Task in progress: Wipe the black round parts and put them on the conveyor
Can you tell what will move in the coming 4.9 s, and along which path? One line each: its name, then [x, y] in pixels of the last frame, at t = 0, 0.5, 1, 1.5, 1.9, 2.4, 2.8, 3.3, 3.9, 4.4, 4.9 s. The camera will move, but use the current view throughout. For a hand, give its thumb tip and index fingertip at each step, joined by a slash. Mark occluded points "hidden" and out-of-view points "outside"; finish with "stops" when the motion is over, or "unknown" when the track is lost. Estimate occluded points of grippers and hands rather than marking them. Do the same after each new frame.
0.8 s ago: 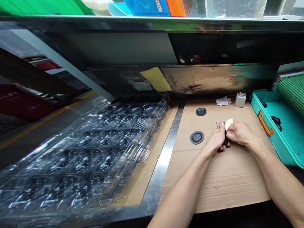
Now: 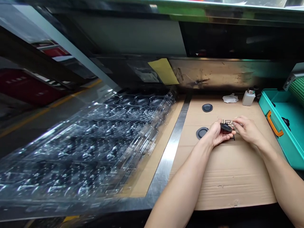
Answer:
black round part: [226, 128] [231, 135] [231, 134] [231, 134] [230, 134] [229, 132] [220, 125] [220, 120] [225, 122] [231, 123] [232, 134]
cream half-round sponge: [239, 121] [239, 121] [239, 121] [239, 121] [239, 121] [239, 121] [239, 121] [225, 121] [240, 116] [237, 117] [237, 120]
left hand: [220, 119]/[233, 127] [229, 119]/[237, 133] [228, 118]/[236, 134] [228, 118]/[237, 133] [228, 117]/[236, 134] [224, 119]/[235, 129] [217, 120]/[229, 122] [215, 115]/[223, 113] [223, 116]/[226, 115] [240, 128]/[226, 108] [233, 130]/[232, 126]
right hand: [234, 123]/[231, 125] [234, 127]/[233, 131] [232, 127]/[232, 130] [234, 126]/[233, 130] [233, 127]/[233, 131] [238, 124]/[236, 128] [245, 119]/[246, 117] [226, 127]/[223, 121] [236, 122]/[233, 119] [236, 127]/[232, 120] [234, 124]/[233, 120]

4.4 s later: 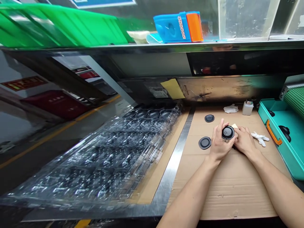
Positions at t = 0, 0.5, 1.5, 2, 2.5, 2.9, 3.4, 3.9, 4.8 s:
black round part: [228, 132] [231, 143] [203, 118] [201, 119] stops
black round part: hidden hidden hidden hidden [292, 104] [223, 134] [225, 130] [225, 133] [223, 136]
black round part: [209, 118] [209, 118] [203, 120] hidden hidden hidden hidden hidden hidden
cream half-round sponge: [235, 127] [235, 129] [248, 129] [251, 130] [254, 131] [246, 126] [224, 134] [239, 125] [224, 133]
left hand: [237, 137]/[224, 119] [232, 139]/[231, 135] [207, 123]/[206, 119] outside outside/[290, 98] [219, 127]/[226, 126] [222, 126]/[228, 124] [220, 126]/[227, 125] [221, 127]/[230, 128]

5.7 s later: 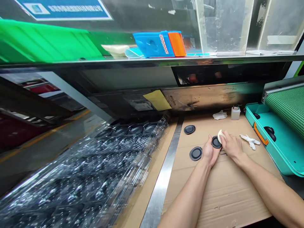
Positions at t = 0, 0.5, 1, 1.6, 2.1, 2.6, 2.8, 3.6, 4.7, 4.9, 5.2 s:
black round part: [217, 142] [217, 141] [214, 141] [221, 147] [221, 151] [221, 151] [222, 151] [216, 145] [217, 145] [214, 143] [214, 142]
cream half-round sponge: [220, 136] [228, 136] [228, 136] [228, 136] [228, 136] [228, 136] [228, 136] [228, 136] [228, 136] [231, 136] [231, 133]
white cloth glove: [250, 141] [247, 147] [248, 140] hidden hidden hidden hidden hidden hidden hidden [251, 145]
left hand: [211, 136]/[218, 135] [212, 136]/[218, 134] [207, 137]/[218, 136] [215, 136]/[227, 144] [218, 135]/[228, 152] [219, 135]/[227, 153] [219, 135]/[227, 154] [211, 137]/[223, 144] [211, 135]/[223, 142] [206, 135]/[220, 139] [206, 135]/[218, 137]
right hand: [221, 138]/[222, 134] [243, 136]/[243, 138] [244, 137]/[247, 139] [223, 141]/[224, 146] [224, 143]/[225, 148] [224, 144]/[226, 149] [224, 144]/[226, 149] [227, 136]/[227, 141] [231, 138]/[231, 142] [233, 133]/[236, 131] [228, 135]/[228, 130]

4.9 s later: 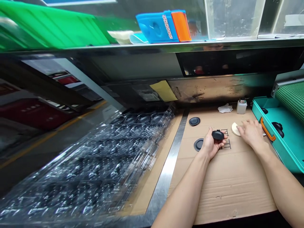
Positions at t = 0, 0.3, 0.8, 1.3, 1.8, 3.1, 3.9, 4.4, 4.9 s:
black round part: [218, 135] [217, 134] [217, 132] [219, 133] [221, 132] [197, 144] [188, 157] [189, 155] [189, 155]
black round part: hidden hidden hidden hidden hidden [280, 134] [280, 134] [261, 128] [241, 123]
black round part: [199, 145] [199, 145] [199, 145] [199, 145] [199, 145] [199, 145] [190, 154] hidden hidden
cream half-round sponge: [236, 129] [236, 126] [222, 129] [231, 125] [230, 128] [236, 130] [244, 129] [247, 129] [249, 129]
left hand: [211, 127]/[224, 132] [210, 127]/[222, 129] [213, 128]/[222, 127] [214, 128]/[221, 127] [229, 137]/[219, 122] [202, 140]/[196, 135] [196, 157]/[190, 141] [300, 128]/[290, 127] [246, 122]/[239, 122]
right hand: [238, 127]/[241, 124] [233, 128]/[233, 123] [220, 138]/[218, 131] [229, 130]/[228, 126] [230, 134]/[228, 129] [229, 134]/[229, 131] [229, 134]/[229, 133] unknown

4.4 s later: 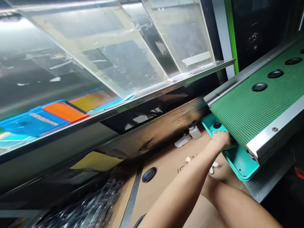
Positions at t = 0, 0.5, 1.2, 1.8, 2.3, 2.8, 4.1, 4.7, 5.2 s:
black round part: [207, 149] [183, 157] [171, 175] [171, 176] [172, 176] [171, 177] [176, 178] [176, 177] [160, 181]
cream half-round sponge: [182, 166] [187, 162] [88, 218] [101, 207] [114, 198] outside [116, 207] [122, 201] [115, 218]
left hand: [238, 130]/[232, 133] [179, 158]/[176, 160] [164, 178]/[166, 172] [161, 175]/[166, 169] [163, 174]/[166, 170] [159, 175]/[167, 167] [167, 174]/[174, 169] [166, 175]/[172, 167] [144, 182]/[149, 177]

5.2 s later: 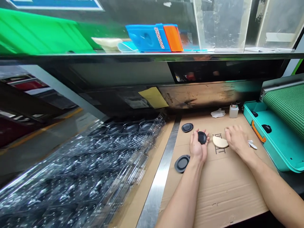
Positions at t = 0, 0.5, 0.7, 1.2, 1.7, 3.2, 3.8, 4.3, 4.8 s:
black round part: [202, 137] [212, 139] [213, 143] [218, 146] [220, 150] [221, 151] [211, 145] [204, 135] [214, 134]
cream half-round sponge: [220, 142] [220, 142] [220, 142] [220, 142] [220, 142] [220, 142] [220, 142] [213, 132] [223, 132]
white cloth glove: [252, 144] [232, 140] [225, 138] [224, 142] [226, 144] hidden hidden [246, 141] [246, 141]
left hand: [195, 131]/[198, 130] [206, 133]/[216, 135] [207, 135]/[220, 139] [212, 135]/[223, 142] [217, 136]/[225, 149] [221, 137]/[226, 151] [209, 139]/[221, 141] [200, 129]/[203, 130] [214, 135]/[209, 130]
right hand: [227, 132]/[228, 131] [227, 128]/[227, 131] [223, 133]/[223, 135] [221, 141]/[219, 144] [223, 144]/[224, 149] [226, 145]/[226, 151] [234, 134]/[233, 136] [217, 139]/[216, 132] [223, 136]/[222, 133]

